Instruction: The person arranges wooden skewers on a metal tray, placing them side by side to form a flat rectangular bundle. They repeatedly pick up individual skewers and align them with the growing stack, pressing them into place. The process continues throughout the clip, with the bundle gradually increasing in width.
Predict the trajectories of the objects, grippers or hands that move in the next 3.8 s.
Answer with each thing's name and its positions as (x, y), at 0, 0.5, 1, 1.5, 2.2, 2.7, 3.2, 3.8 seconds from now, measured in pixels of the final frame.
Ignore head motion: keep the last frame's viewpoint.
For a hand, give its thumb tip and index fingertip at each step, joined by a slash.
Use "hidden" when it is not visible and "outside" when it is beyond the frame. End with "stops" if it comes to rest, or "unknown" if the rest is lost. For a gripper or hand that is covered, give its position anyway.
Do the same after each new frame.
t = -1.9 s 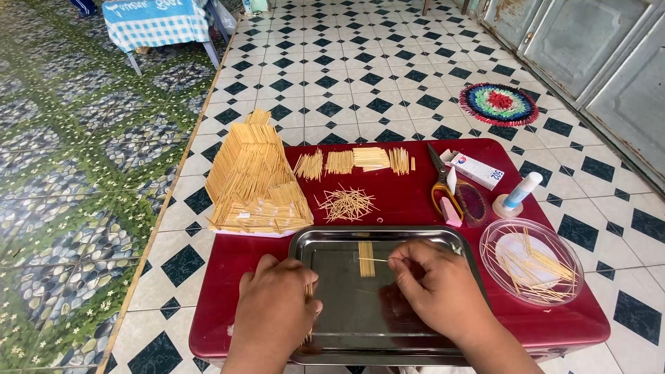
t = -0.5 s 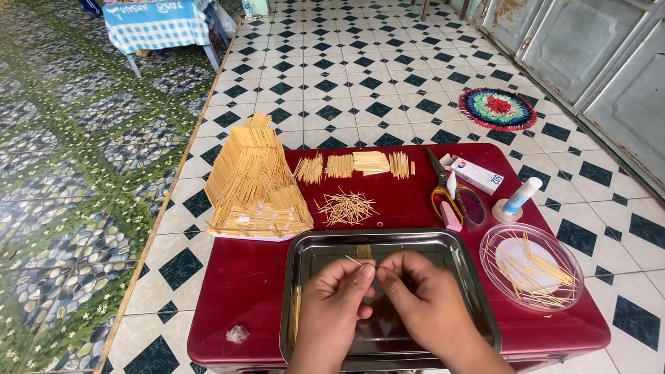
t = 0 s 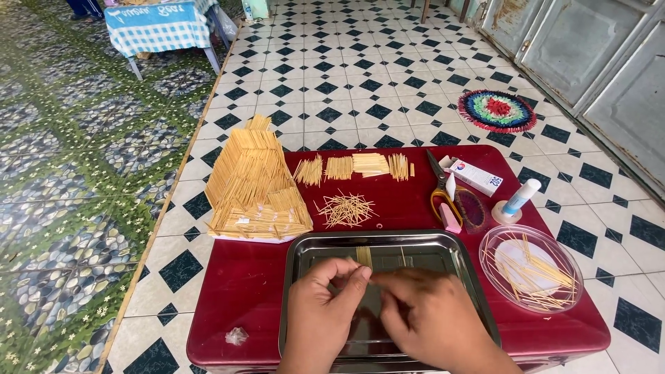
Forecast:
left hand: (367, 272)/(365, 275) (369, 273)/(369, 277) (371, 279)/(374, 282) (373, 281)/(374, 286) (367, 274)/(366, 280) (368, 277)/(369, 278) (368, 278)/(370, 281) (365, 274)/(364, 277)
right hand: (386, 295)/(368, 281) (386, 298)/(370, 270) (388, 286)/(370, 258) (388, 291)/(370, 265) (386, 297)/(368, 278) (388, 292)/(370, 268) (388, 290)/(372, 265) (388, 300)/(368, 290)

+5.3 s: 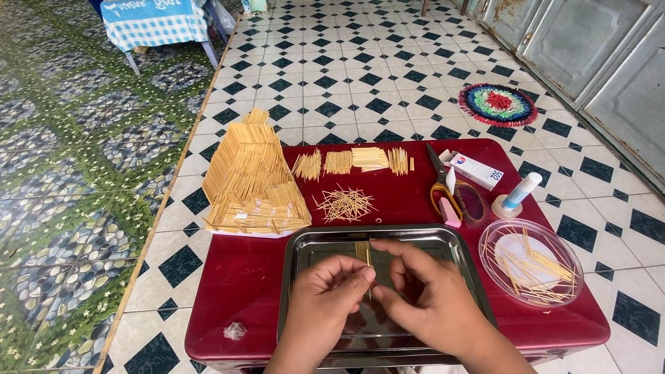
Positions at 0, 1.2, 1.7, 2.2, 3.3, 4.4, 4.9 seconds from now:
thin wooden skewer: (369, 272) (386, 273) (383, 244) (381, 248) (375, 256) (374, 254) (371, 261)
left hand: (372, 273)/(374, 276) (376, 279)/(379, 280) (355, 262)/(353, 247) (366, 273)/(366, 253) (373, 281)/(370, 251) stops
right hand: (378, 291)/(372, 248) (397, 270)/(395, 277) (397, 250)/(395, 247) (387, 253)/(386, 249) (382, 263)/(380, 253) (385, 262)/(385, 257) (378, 278)/(377, 270)

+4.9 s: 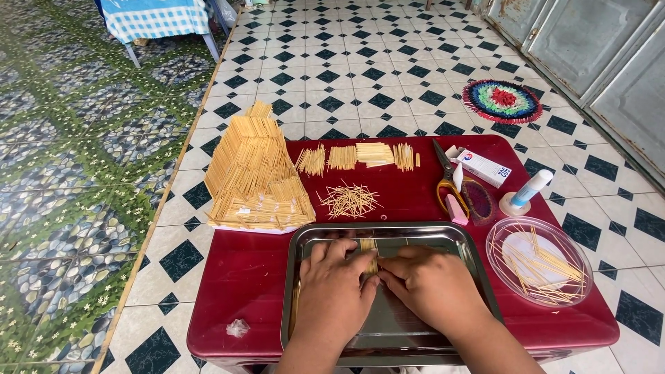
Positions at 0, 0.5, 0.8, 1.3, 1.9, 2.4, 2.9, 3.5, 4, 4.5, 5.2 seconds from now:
right hand: (383, 275)/(382, 268) (382, 275)/(380, 265) (382, 274)/(381, 266) (383, 275)/(381, 263) (380, 275)/(380, 266) (381, 275)/(379, 264) (380, 275)/(382, 266) (381, 275)/(378, 262) (381, 276)/(377, 263) (387, 280)/(376, 265) (386, 289)/(380, 273)

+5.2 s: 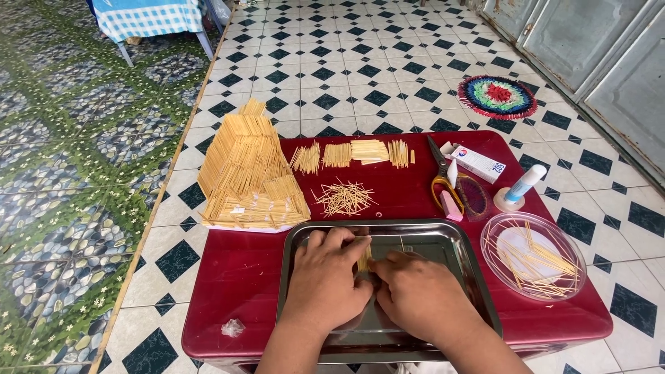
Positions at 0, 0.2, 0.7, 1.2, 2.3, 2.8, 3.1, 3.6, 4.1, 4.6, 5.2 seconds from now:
left hand: (362, 281)/(367, 239) (363, 278)/(369, 243) (367, 278)/(368, 243) (360, 275)/(364, 245) (368, 267)/(368, 239) stops
right hand: (380, 286)/(374, 270) (381, 286)/(373, 269) (381, 285)/(380, 274) (380, 284)/(376, 273) (384, 282)/(374, 263) (386, 279)/(372, 252) stops

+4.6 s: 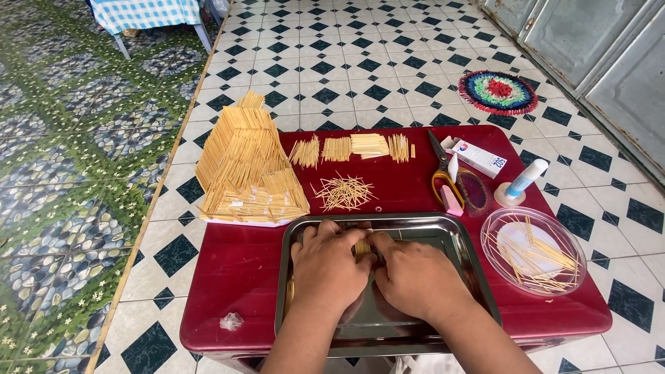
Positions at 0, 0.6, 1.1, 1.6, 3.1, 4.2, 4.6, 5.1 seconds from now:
left hand: (370, 256)/(366, 232) (370, 259)/(367, 234) (370, 258)/(369, 233) (371, 259)/(368, 234) (369, 259)/(367, 233) (302, 234)/(308, 229) (309, 297)/(283, 296) (297, 304)/(287, 300)
right hand: (385, 267)/(374, 243) (385, 271)/(374, 245) (388, 274)/(375, 248) (388, 274)/(377, 253) (386, 271)/(373, 242) (412, 250)/(399, 232) (417, 247)/(404, 233) (416, 247)/(404, 236)

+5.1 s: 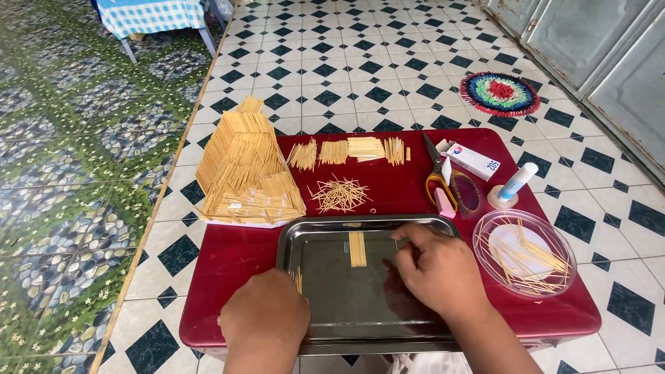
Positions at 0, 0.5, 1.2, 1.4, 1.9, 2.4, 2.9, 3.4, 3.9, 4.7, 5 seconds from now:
thin wooden skewer: (299, 284) (329, 258) (357, 263) (354, 258) (356, 258) (354, 258) (355, 259) (351, 262) (351, 261) (350, 261) (349, 256)
left hand: (293, 303)/(283, 300) (337, 269)/(334, 282) (359, 270)/(359, 280) (350, 257)/(355, 264) (355, 261)/(356, 271) (354, 267)/(354, 269) (355, 267)/(355, 269) (350, 271)/(351, 267) (350, 267)/(348, 267) (349, 269)/(345, 273) (346, 263)/(347, 264)
right hand: (409, 249)/(398, 238) (383, 266)/(381, 235) (358, 298)/(359, 245) (365, 286)/(362, 259) (380, 273)/(360, 245) (372, 277)/(356, 237) (374, 275)/(354, 238) (374, 283)/(350, 243) (375, 279)/(353, 244) (370, 283)/(343, 242) (367, 293)/(365, 293)

